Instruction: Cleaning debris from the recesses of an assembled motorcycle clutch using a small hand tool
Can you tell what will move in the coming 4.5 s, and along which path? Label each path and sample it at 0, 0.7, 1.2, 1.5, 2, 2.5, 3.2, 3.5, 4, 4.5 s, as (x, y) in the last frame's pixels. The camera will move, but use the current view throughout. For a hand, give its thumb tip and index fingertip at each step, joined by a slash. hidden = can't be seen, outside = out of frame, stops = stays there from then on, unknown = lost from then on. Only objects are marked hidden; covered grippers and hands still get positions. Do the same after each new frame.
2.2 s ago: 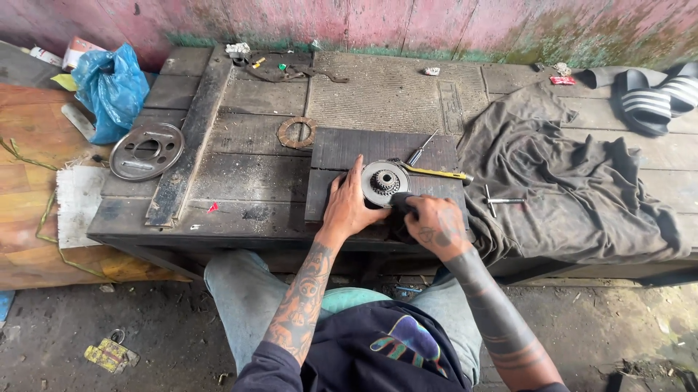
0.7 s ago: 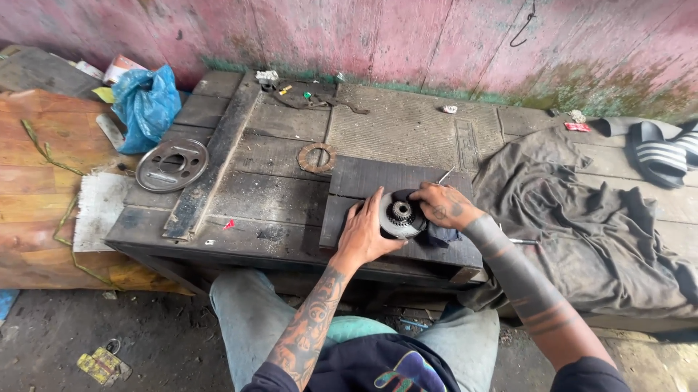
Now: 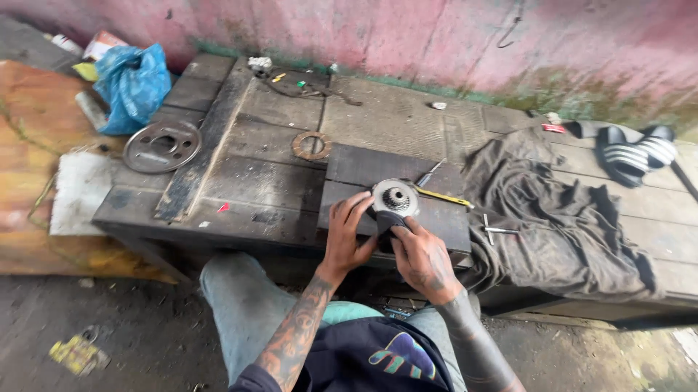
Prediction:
dark navy rag: (389, 224) (271, 148) (272, 168) stops
yellow-handled small brush: (442, 196) (442, 196) (443, 193) (440, 193) (455, 222) (435, 219) (411, 176) (408, 168) (410, 171) (429, 190)
left hand: (382, 236)/(374, 193) (264, 159)/(261, 142) (421, 224)/(380, 170) (417, 228)/(386, 175) (399, 237)/(382, 178) (396, 236)/(383, 179) (377, 192)/(366, 162) (370, 187)/(363, 160) (372, 190)/(362, 161) (382, 198)/(365, 166)
right hand: (395, 240)/(389, 230) (428, 284)/(417, 266) (436, 199)/(442, 190) (442, 196)/(441, 195) (440, 220)/(451, 214) (431, 211)/(441, 206) (395, 183)/(408, 182) (387, 184)/(401, 181) (385, 181)/(401, 179) (412, 188)/(425, 189)

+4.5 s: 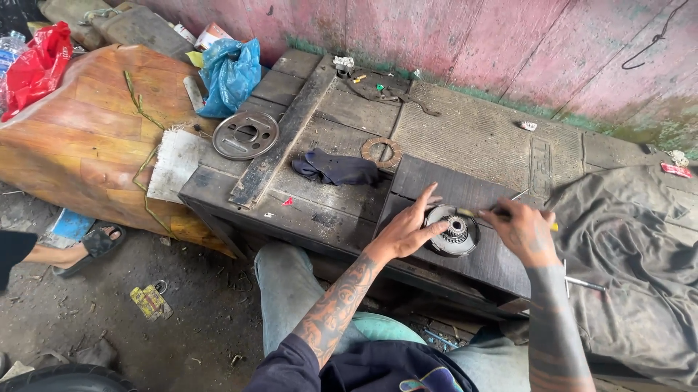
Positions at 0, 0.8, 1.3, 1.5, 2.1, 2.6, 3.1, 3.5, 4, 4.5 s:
yellow-handled small brush: (499, 219) (491, 261) (477, 204) (486, 203) (484, 195) (490, 195) (488, 271) (511, 268) (502, 215) (491, 192)
left hand: (447, 220)/(433, 182) (445, 215)/(442, 190) (436, 203)/(431, 175) (414, 190)/(416, 171) (433, 201)/(433, 179) (438, 205)/(435, 182) (440, 217)/(440, 193) (438, 211)/(442, 188) (434, 211)/(439, 188) (426, 197)/(436, 177)
right hand: (480, 213)/(495, 217) (469, 249)/(482, 255) (458, 201)/(471, 206) (457, 203)/(472, 208) (448, 204)/(467, 206) (457, 204)/(474, 209) (461, 255)/(475, 258) (481, 249)/(490, 251) (479, 214)/(481, 216) (458, 201)/(463, 199)

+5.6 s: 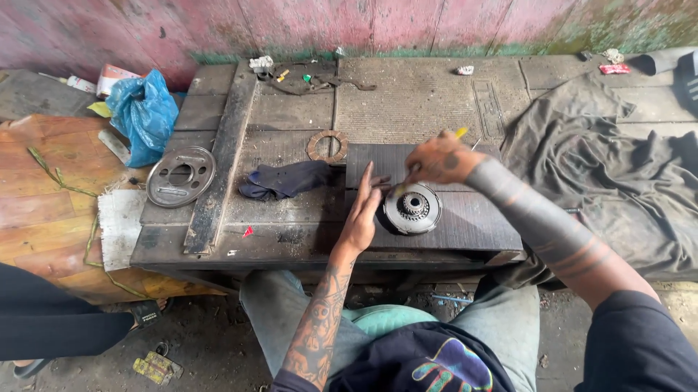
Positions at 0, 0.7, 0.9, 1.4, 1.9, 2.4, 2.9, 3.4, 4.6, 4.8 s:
yellow-handled small brush: (429, 163) (455, 222) (485, 198) (461, 170) (465, 189) (446, 230) (467, 224) (473, 222) (474, 189) (470, 190)
left hand: (377, 192)/(373, 163) (386, 198)/(377, 166) (391, 202)/(380, 165) (388, 204)/(376, 166) (392, 206)/(378, 166) (389, 207)/(376, 169) (391, 203)/(378, 168) (389, 204)/(379, 168) (395, 205)/(380, 165) (396, 205)/(380, 167)
right hand: (406, 190)/(416, 184) (430, 221)/(441, 223) (453, 200)/(463, 201) (436, 181)/(444, 180) (438, 188)/(445, 190) (419, 227)/(427, 226) (437, 222)/(446, 220) (443, 222)/(451, 219) (443, 185)/(450, 186) (442, 180)/(448, 188)

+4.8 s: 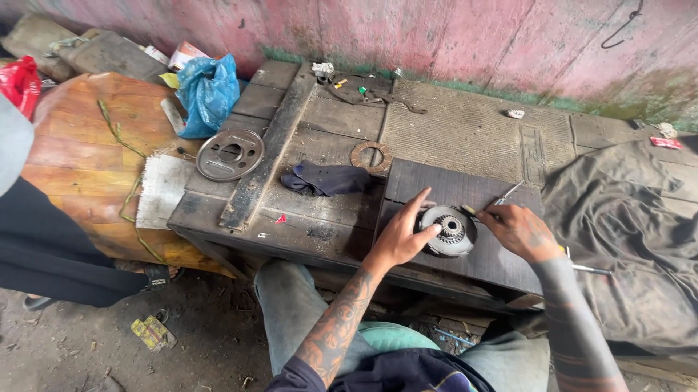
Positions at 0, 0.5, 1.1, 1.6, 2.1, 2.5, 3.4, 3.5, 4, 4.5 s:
yellow-handled small brush: (510, 230) (504, 270) (501, 225) (480, 193) (462, 197) (463, 199) (519, 226) (504, 210) (480, 199) (469, 202)
left hand: (440, 227)/(428, 188) (431, 225)/(424, 187) (431, 225)/(431, 188) (421, 211)/(420, 183) (414, 212)/(413, 185) (402, 209)/(397, 180) (428, 213)/(423, 182) (428, 214)/(423, 182) (421, 209)/(420, 180) (421, 210)/(419, 180)
right hand: (485, 214)/(488, 223) (484, 255)/(485, 260) (472, 218)/(477, 217) (441, 206)/(454, 201) (435, 213)/(445, 205) (435, 219)/(444, 212) (484, 224)/(493, 222) (468, 217)/(478, 214) (442, 212)/(452, 209) (443, 210)/(449, 208)

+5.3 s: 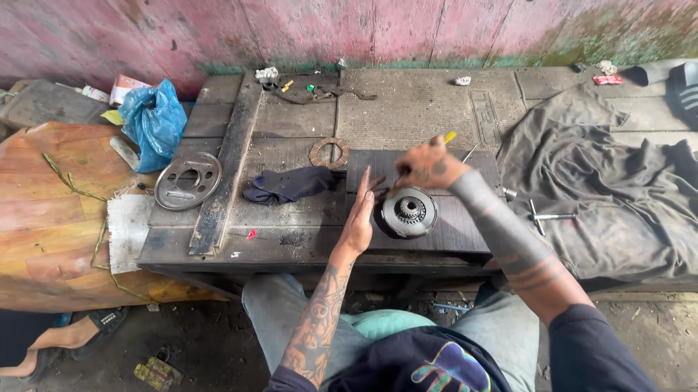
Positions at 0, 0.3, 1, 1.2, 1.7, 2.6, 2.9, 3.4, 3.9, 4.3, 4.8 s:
yellow-handled small brush: (421, 166) (452, 163) (428, 235) (476, 232) (431, 171) (461, 185) (474, 231) (468, 231) (470, 238) (461, 242) (461, 242)
left hand: (371, 188)/(369, 162) (375, 193)/(370, 165) (375, 196)/(386, 172) (379, 196)/(387, 171) (373, 190)/(380, 164) (388, 198)/(382, 169) (392, 199)/(385, 174) (392, 202)/(382, 173) stops
right hand: (396, 186)/(402, 181) (424, 176)/(430, 174) (401, 227)/(408, 226) (442, 220)/(451, 223) (404, 183)/(410, 183) (430, 187)/(438, 189) (442, 217)/(450, 222) (442, 218)/(447, 217) (439, 222)/(445, 224) (434, 225)/(441, 227) (432, 227)/(437, 229)

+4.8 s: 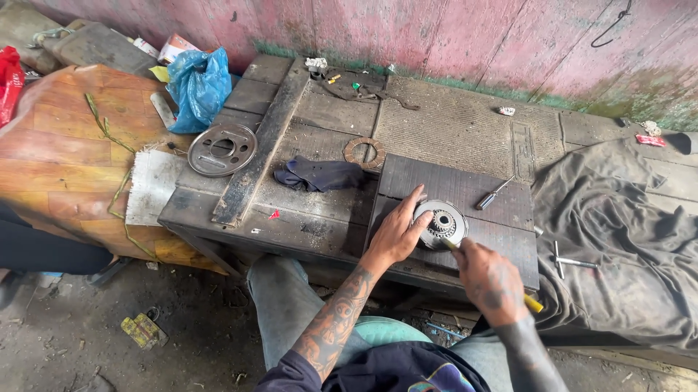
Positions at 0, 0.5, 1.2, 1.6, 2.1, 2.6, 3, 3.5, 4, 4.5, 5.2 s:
yellow-handled small brush: (491, 273) (490, 270) (490, 266) (473, 264) (470, 211) (483, 203) (501, 230) (489, 257) (485, 238) (520, 256) (484, 258)
left hand: (429, 215)/(422, 186) (429, 214)/(422, 186) (428, 213)/(426, 185) (420, 206)/(419, 181) (411, 199)/(414, 177) (411, 198)/(419, 178) (429, 208)/(424, 183) (426, 211)/(422, 186) (426, 217)/(417, 185) (448, 251)/(455, 196) (456, 253)/(456, 205)
right hand: (464, 252)/(467, 255) (465, 250)/(468, 249) (471, 253)/(467, 247) (450, 244)/(445, 242) (439, 211)/(442, 211) (459, 206)/(460, 203) (473, 223)/(476, 220) (462, 252)/(462, 249) (465, 237)/(467, 233) (500, 243)/(500, 239) (473, 251)/(471, 252)

